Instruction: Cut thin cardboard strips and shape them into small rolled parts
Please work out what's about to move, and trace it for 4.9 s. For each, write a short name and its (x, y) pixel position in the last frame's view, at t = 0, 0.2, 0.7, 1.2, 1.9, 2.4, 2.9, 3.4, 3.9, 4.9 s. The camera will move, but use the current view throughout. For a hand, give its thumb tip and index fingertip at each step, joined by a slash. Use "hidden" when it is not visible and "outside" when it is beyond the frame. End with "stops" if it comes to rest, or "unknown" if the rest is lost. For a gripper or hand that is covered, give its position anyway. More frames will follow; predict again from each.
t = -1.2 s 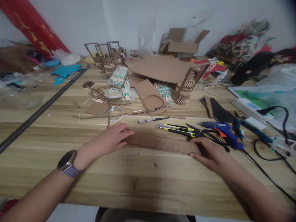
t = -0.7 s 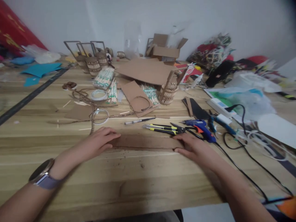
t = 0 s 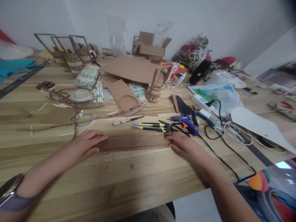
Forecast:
left hand: (98, 145)/(107, 139) (98, 145)/(108, 139) (97, 145)/(108, 138) (93, 140)/(99, 138) (99, 147)/(105, 140) (97, 145)/(104, 141) (96, 145)/(103, 143) (95, 145)/(102, 145) (95, 145)/(103, 146) (119, 144)/(130, 146)
right hand: (171, 144)/(165, 140) (171, 144)/(165, 141) (169, 146)/(165, 142) (169, 146)/(165, 143) (169, 146)/(167, 145) (168, 146)/(168, 147) (168, 146)/(167, 145) (169, 145)/(169, 147) (168, 146)/(169, 148) (168, 145)/(164, 144)

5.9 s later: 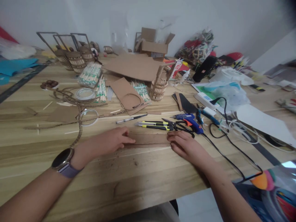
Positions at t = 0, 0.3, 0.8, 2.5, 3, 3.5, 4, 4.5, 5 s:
long brown cardboard strip: (138, 139) (138, 139) (138, 139) (140, 139) (139, 139) (137, 138) (137, 138) (133, 137) (128, 138)
yellow and black utility knife: (154, 125) (154, 125) (154, 125) (154, 125) (154, 125) (154, 125) (155, 123) (156, 148) (139, 146)
left hand: (123, 143)/(135, 144) (123, 143)/(134, 143) (114, 142)/(126, 142) (110, 137)/(122, 142) (112, 139)/(121, 145) (113, 140)/(121, 145) (114, 140)/(121, 146) (117, 141)/(122, 145) (113, 140)/(122, 144)

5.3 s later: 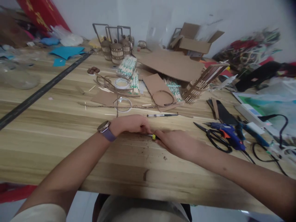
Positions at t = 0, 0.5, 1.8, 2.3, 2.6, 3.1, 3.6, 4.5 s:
yellow and black utility knife: (156, 138) (154, 137) (150, 133) (151, 134) (182, 132) (206, 142) (206, 143) (204, 141)
right hand: (157, 140)/(156, 138) (156, 140)/(154, 137) (156, 138)/(156, 142) (157, 136)/(156, 142) (177, 140)/(172, 134) (203, 146)/(196, 143) (201, 150)/(193, 140) (196, 148)/(193, 138)

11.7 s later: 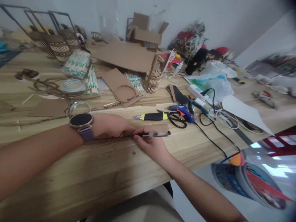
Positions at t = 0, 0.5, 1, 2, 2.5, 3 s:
black and clear pen: (154, 134) (153, 134) (159, 140) (159, 140) (161, 139) (156, 139)
right hand: (136, 136)/(134, 136) (137, 135)/(134, 135) (150, 135)/(147, 135) (150, 134)/(147, 135) (152, 133)/(147, 131) (135, 139)/(133, 137)

